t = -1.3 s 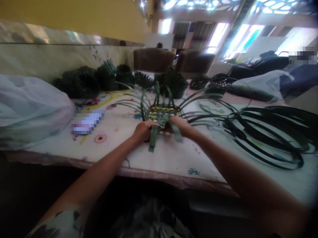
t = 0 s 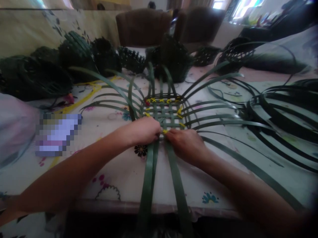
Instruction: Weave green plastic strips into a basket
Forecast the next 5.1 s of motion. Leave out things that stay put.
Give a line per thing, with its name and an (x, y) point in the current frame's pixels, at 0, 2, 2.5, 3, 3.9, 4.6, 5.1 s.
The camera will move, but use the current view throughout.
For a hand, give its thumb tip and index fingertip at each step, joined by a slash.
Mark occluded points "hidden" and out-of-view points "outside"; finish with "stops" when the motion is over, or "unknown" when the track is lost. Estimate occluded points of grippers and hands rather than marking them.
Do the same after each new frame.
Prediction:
left hand: (154, 136)/(156, 140) (168, 140)/(166, 140) (171, 140)/(169, 138) (169, 138)/(171, 135) (168, 136)/(173, 134) (167, 133)/(171, 130) (167, 137)/(171, 135)

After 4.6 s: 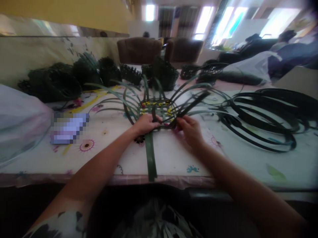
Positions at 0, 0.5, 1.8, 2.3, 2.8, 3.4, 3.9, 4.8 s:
partly woven green basket with yellow trim: (156, 113) (156, 115) (158, 111) (158, 114) (159, 111) (162, 85) (165, 102) (167, 95)
left hand: (159, 125)/(163, 123) (159, 128)/(163, 127) (162, 129)/(160, 130) (157, 131)/(163, 130) (141, 120)/(142, 114) (144, 87)/(139, 76) (152, 98)/(148, 81) (171, 100)/(175, 84)

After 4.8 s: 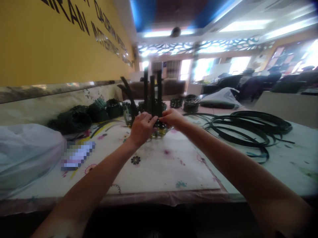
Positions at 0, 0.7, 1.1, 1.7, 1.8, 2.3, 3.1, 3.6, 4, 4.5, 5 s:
partly woven green basket with yellow trim: (153, 124) (148, 122) (144, 126) (141, 129) (141, 130) (142, 129) (147, 131) (147, 130) (145, 131) (144, 132) (133, 129)
left hand: (156, 128)/(157, 117) (142, 119)/(140, 114) (135, 123)/(132, 118) (137, 130)/(134, 124) (138, 131)/(135, 125) (141, 132)/(138, 127) (145, 133)/(146, 128) (146, 132)/(145, 128) (146, 133)/(144, 128) (143, 134)/(140, 129) (120, 129)/(114, 125)
right hand: (156, 120)/(163, 119) (172, 113)/(169, 114) (147, 130)/(150, 118) (144, 129)/(148, 126) (145, 130)/(148, 130) (145, 131)/(149, 122) (148, 131)/(151, 127) (149, 131)/(152, 122) (151, 130)/(149, 126) (144, 135)/(146, 126) (166, 124)/(163, 122)

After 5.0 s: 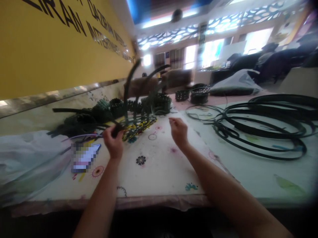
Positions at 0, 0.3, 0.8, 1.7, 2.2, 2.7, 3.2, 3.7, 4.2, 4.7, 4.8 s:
partly woven green basket with yellow trim: (135, 128) (132, 129) (131, 130) (144, 128) (150, 134) (155, 132) (142, 114) (130, 117) (109, 112) (111, 110) (112, 109)
left hand: (122, 130)/(115, 126) (115, 131)/(107, 127) (111, 131)/(102, 128) (125, 132)/(120, 127) (153, 138)/(150, 131) (159, 136)/(155, 128) (136, 114)/(131, 106) (122, 115)/(116, 112) (89, 115)/(81, 113) (81, 112)/(73, 110) (82, 112)/(75, 110)
right hand: (170, 120)/(167, 119) (160, 127)/(160, 117) (154, 131)/(155, 123) (169, 119)/(170, 122) (154, 130)/(153, 130) (159, 127)/(160, 132) (172, 120)/(171, 121) (175, 122)/(175, 124) (168, 125)/(168, 128) (132, 112)/(137, 102) (133, 111)/(136, 103)

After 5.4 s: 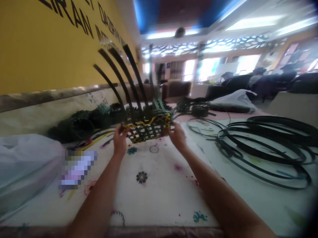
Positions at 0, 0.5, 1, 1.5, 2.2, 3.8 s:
partly woven green basket with yellow trim: (148, 127) (150, 132) (138, 124) (125, 112) (156, 136) (134, 123)
left hand: (128, 129)/(125, 126) (131, 132)/(129, 129) (120, 129)/(115, 126) (107, 127)/(104, 126) (145, 133)/(143, 128) (123, 128)/(121, 124)
right hand: (166, 128)/(169, 124) (168, 129)/(170, 130) (171, 130)/(171, 127) (160, 138)/(159, 141) (120, 141)/(118, 138) (145, 148)/(142, 144)

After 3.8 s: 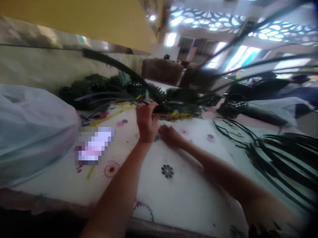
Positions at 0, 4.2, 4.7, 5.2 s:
partly woven green basket with yellow trim: (178, 108) hidden (141, 108) hidden
finished dark green woven basket: hidden (192, 103) (196, 98) (200, 94)
right hand: (165, 136)/(161, 131) (200, 105)/(203, 100) unknown

